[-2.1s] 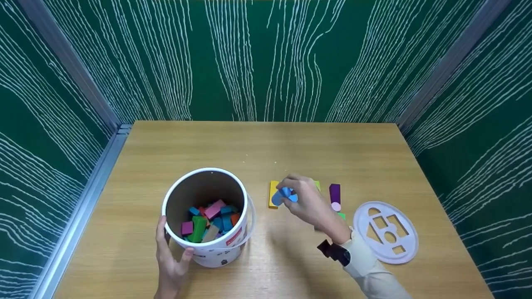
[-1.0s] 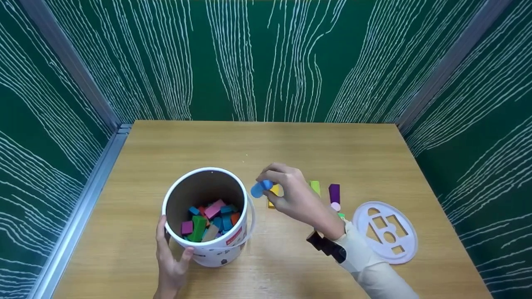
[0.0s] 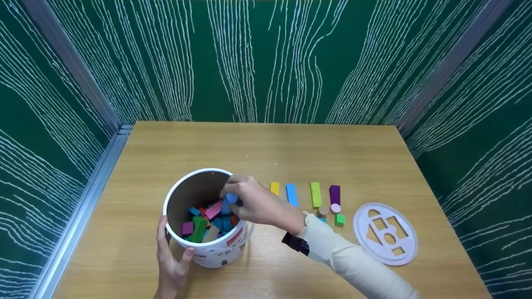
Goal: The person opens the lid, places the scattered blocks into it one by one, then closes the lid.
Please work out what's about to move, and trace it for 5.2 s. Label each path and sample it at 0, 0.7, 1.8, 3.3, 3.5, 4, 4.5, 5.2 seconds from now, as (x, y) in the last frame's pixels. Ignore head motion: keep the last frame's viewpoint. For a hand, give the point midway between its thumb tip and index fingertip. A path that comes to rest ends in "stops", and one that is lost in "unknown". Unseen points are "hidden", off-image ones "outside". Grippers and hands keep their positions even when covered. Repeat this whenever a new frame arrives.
blue cylinder block: (229, 203) (225, 209) (217, 234) stops
right hand: (235, 202) (232, 210) (241, 206) (280, 199) (279, 200) (280, 201) (280, 205) (281, 211)

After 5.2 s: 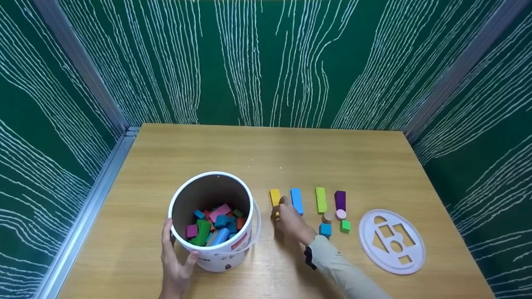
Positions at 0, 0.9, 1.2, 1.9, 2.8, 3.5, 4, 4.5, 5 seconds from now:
long yellow rectangular block: (276, 200) (271, 208) (273, 207) (282, 213) (287, 212) (285, 209) (285, 206) (283, 202) (279, 198)
right hand: (286, 216) (290, 213) (294, 209) (295, 209) (298, 208) (298, 204) (299, 202) (298, 197) (295, 193)

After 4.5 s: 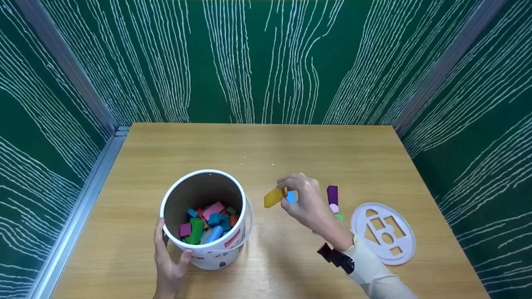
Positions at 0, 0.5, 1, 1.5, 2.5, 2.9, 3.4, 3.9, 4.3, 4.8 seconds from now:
long yellow rectangular block: (274, 197) (270, 192) (259, 187) (245, 195) (229, 204) (228, 202) (216, 213) stops
right hand: (290, 192) (286, 188) (275, 184) (261, 189) (237, 198) (235, 197) (227, 203) (235, 204) (246, 195) (268, 186)

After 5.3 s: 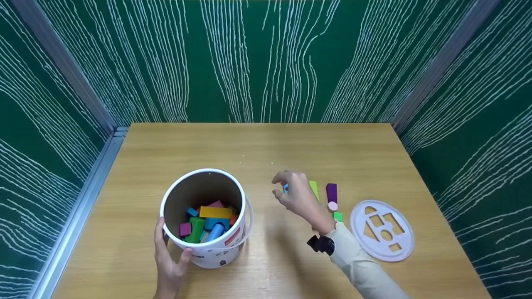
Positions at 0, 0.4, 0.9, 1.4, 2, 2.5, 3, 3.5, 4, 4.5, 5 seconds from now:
right hand: (283, 186) (290, 189) (290, 193) (292, 195) (293, 196) (297, 198) (299, 200) (302, 199) (302, 199) (305, 197) (306, 194)

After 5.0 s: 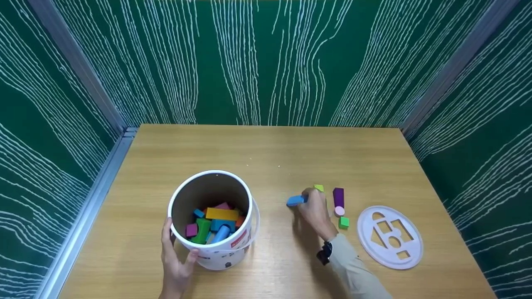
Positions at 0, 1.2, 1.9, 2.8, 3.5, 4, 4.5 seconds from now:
long blue rectangular block: (296, 201) (296, 202) (294, 200) (287, 196) (283, 192) (279, 190) (268, 188)
right hand: (313, 198) (311, 198) (310, 195) (300, 191) (296, 188) (291, 187) (283, 185)

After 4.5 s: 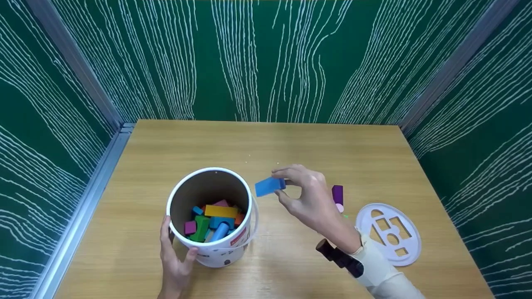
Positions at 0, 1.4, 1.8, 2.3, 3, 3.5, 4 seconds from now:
long blue rectangular block: (269, 186) (235, 204) (233, 208) (231, 210) hidden hidden hidden
right hand: (284, 184) (242, 198) (240, 204) (237, 208) (235, 208) (243, 207) (255, 208)

